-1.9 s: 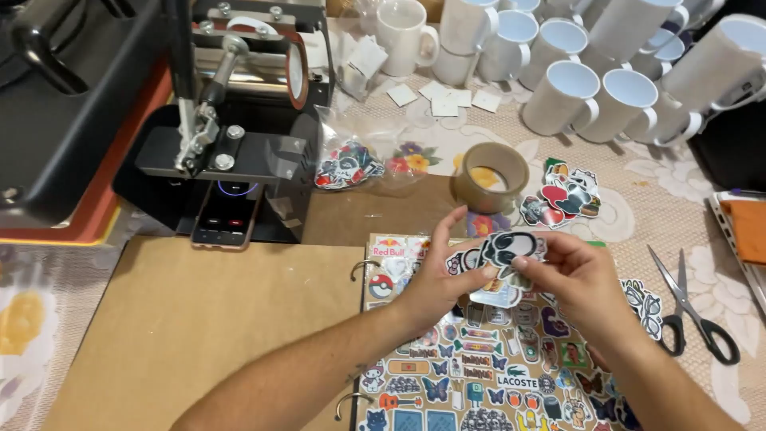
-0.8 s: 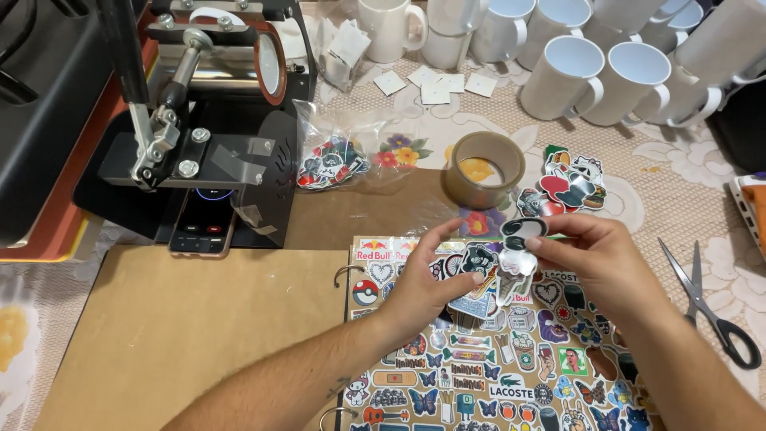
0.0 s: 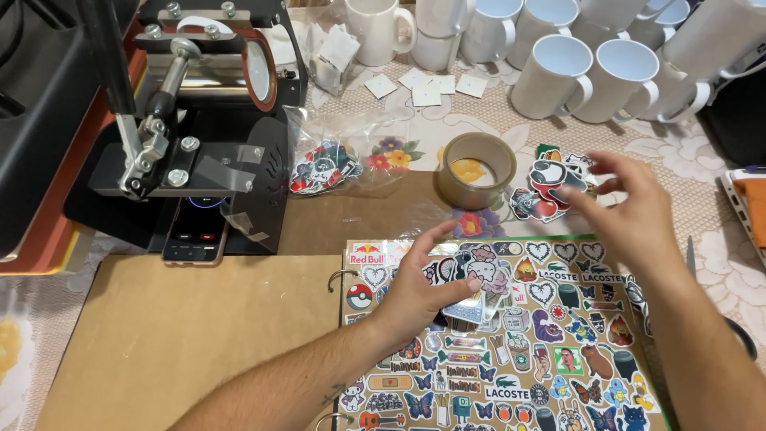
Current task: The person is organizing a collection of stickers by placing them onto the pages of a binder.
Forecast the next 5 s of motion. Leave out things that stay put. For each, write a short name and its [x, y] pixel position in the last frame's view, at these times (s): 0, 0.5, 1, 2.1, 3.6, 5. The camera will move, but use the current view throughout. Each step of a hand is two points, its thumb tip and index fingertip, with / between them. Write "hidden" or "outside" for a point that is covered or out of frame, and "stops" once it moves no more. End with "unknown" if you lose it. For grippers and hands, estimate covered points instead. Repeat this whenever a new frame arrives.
pale green striped sticker: hidden [509, 258] [548, 174] [536, 176] hidden hidden
pink and white cat sticker: [485, 268] [476, 259] [475, 264] [557, 183] hidden hidden
dark green character sticker: hidden hidden hidden [479, 267] [548, 180] hidden
hot dog sticker: hidden hidden hidden hidden [476, 267] [552, 183]
right hand: [562, 190]/[583, 156] [521, 252]/[510, 238] [575, 174]/[571, 159] [554, 179]/[555, 177] [562, 184]/[573, 180] [539, 270]/[528, 247]

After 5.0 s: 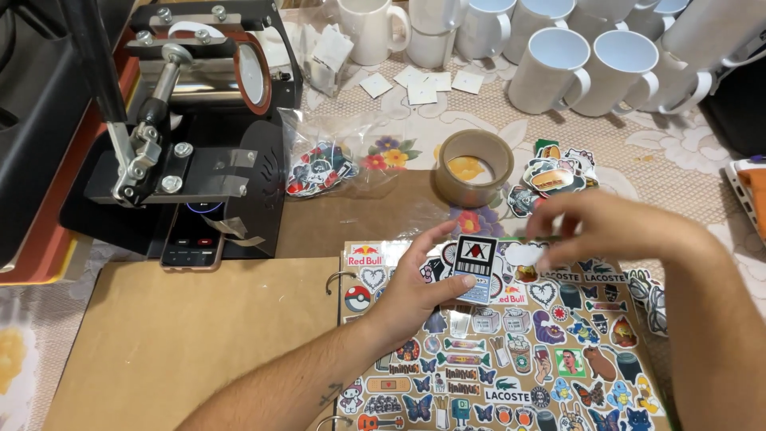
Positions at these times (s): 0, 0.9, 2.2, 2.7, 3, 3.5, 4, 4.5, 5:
rectangular sticker with red emblem: [475, 261] [471, 262] [543, 188] [543, 188] [543, 188] hidden hidden hidden hidden
bicycle sticker: hidden hidden [472, 268] [504, 235] [502, 245] [553, 170] [550, 180] hidden hidden
dark-haired character sticker: hidden hidden hidden hidden hidden [483, 260] [487, 257] [547, 176] [548, 178]
light green creature sticker: hidden hidden hidden [484, 284] [481, 296] [478, 300] [481, 301] [481, 299] [505, 265]
right hand: [540, 268]/[530, 246] [644, 307]/[664, 289] [480, 292]/[487, 254] [504, 247]/[520, 248] [500, 254]/[491, 257] [559, 184]/[566, 173] [486, 263]/[502, 267] [552, 183]/[577, 144] [513, 253]/[505, 254]

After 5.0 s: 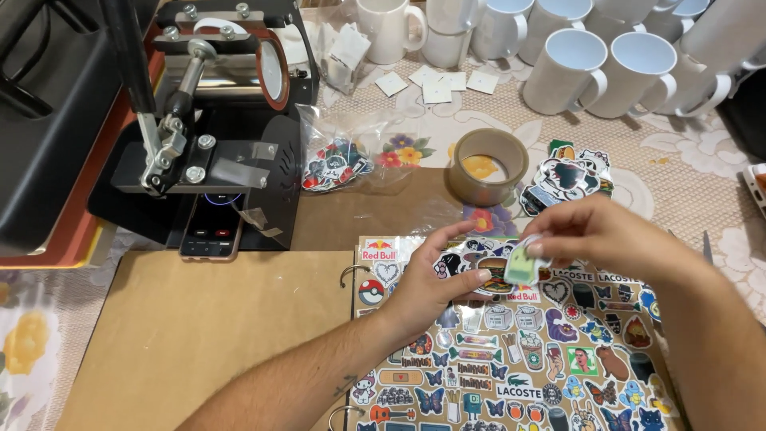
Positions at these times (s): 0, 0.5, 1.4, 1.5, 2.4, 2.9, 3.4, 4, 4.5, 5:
light green creature sticker: [522, 262] [572, 179] hidden hidden hidden hidden hidden hidden hidden hidden
burger sticker: [493, 275] [497, 274] [574, 180] [574, 180] [572, 183] hidden hidden hidden hidden hidden
white and blue cartoon sticker: hidden hidden [490, 258] [491, 257] [497, 245] [557, 183] [574, 178] [568, 176] [568, 176] hidden
black kitty sticker: hidden hidden hidden hidden [452, 264] [454, 265] [458, 264] [489, 251] [515, 219] [577, 173]
right hand: [529, 251]/[520, 253] [531, 242]/[537, 236] [563, 188]/[583, 180] [545, 227]/[551, 210] [512, 244]/[499, 223] [585, 174]/[580, 165] [591, 163]/[597, 147] [507, 251]/[498, 236] [536, 219]/[526, 213] [501, 267]/[498, 239]

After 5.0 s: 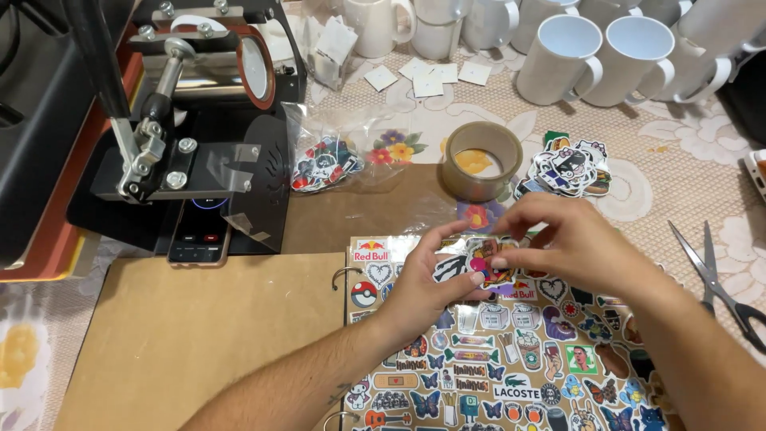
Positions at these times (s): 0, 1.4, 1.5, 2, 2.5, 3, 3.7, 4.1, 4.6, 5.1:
stack of assorted stickers: [474, 266] [474, 271] [475, 272] [477, 269] [468, 265] [473, 265] [481, 263] [511, 246] [557, 181] [559, 184]
orange and pink cartoon sticker: [491, 262] [571, 173] [571, 173] [571, 173] hidden hidden hidden hidden hidden hidden
pale green lettered sticker: hidden [503, 233] [512, 233] [587, 199] [631, 153] [594, 156] [576, 170] stops
left hand: [480, 275]/[472, 224] [479, 273]/[472, 224] [479, 273]/[471, 225] [476, 276]/[469, 226] [477, 274]/[465, 226] [478, 273]/[469, 226] [483, 275]/[473, 223] [491, 289]/[476, 226] [491, 286]/[489, 251] [463, 302]/[432, 267]
right hand: [495, 264]/[492, 235] [512, 240]/[504, 233] [516, 238]/[509, 243] [591, 205]/[579, 218] [631, 164]/[630, 143] [599, 165]/[595, 149] [506, 264]/[501, 253] [527, 239]/[515, 236] [567, 176]/[580, 146] [383, 149]/[375, 141]

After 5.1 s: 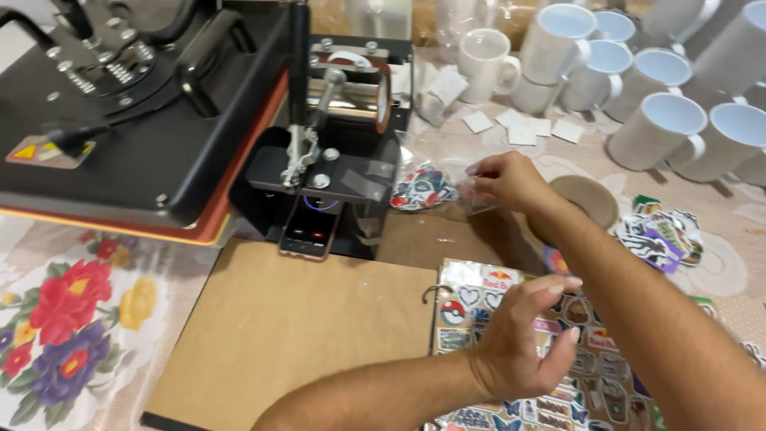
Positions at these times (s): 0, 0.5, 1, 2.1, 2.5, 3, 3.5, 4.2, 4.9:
clear plastic bag: [443, 183] [428, 186] [427, 192] [581, 216] [573, 253] [559, 257] [541, 221] [454, 196] [454, 196]
bunch of red, black and white stickers: [423, 189] [412, 189] [413, 197] [560, 224] [554, 265] [565, 266] [675, 267] outside [591, 309]
left hand: [571, 332]/[557, 293] [513, 308]/[518, 261] [513, 299]/[509, 250] [494, 218]/[458, 202] [510, 226]/[486, 191] [496, 215]/[473, 187] [474, 203]/[438, 170] [415, 189]/[419, 137] [590, 320]/[551, 250]
right hand: [477, 184]/[469, 176] [418, 210]/[432, 173] [406, 211]/[425, 190] [560, 223]/[555, 195] [540, 270]/[543, 252] [550, 265]/[544, 248] [661, 261]/[660, 244] [755, 329]/[753, 310] [580, 301]/[574, 286]

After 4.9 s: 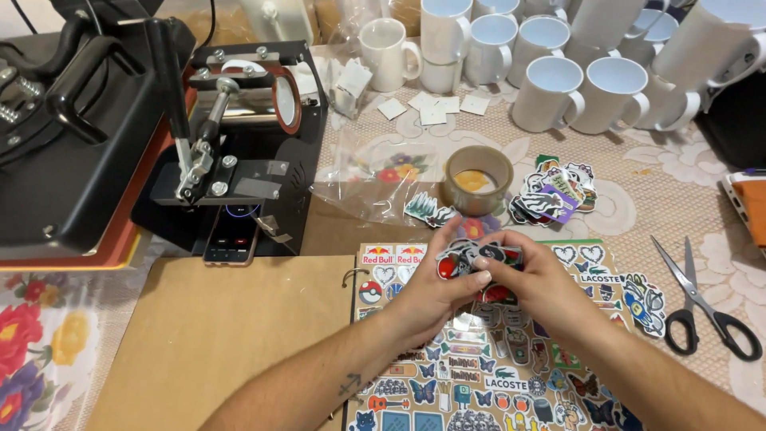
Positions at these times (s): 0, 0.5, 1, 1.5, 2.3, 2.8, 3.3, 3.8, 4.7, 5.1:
bunch of red, black and white stickers: [479, 266] [448, 243] [450, 252] [438, 243] [439, 240] [436, 241] [435, 241] [437, 241] [445, 249] [450, 250]
small blue cartoon sticker: hidden [484, 303] [484, 303] [484, 303] [484, 303] [484, 303] [484, 303] [491, 302] [590, 299] [635, 297]
small dark green cartoon sticker: hidden hidden hidden hidden [536, 265] [540, 259] [523, 306] [502, 301] [589, 300] [638, 299]
left hand: [485, 277]/[454, 219] [455, 256]/[437, 208] [456, 262]/[447, 215] [446, 254]/[433, 214] [445, 251]/[432, 213] [445, 250]/[430, 212] [444, 250]/[431, 211] [445, 250]/[432, 211] [454, 260]/[441, 216] [459, 265]/[444, 217]
right hand: [476, 261]/[474, 248] [486, 235]/[481, 215] [515, 277]/[508, 268] [505, 315]/[501, 295] [533, 275]/[537, 247] [542, 263]/[544, 240] [533, 305]/[513, 273] [500, 316]/[502, 295] [554, 253]/[552, 231] [480, 252]/[480, 235]

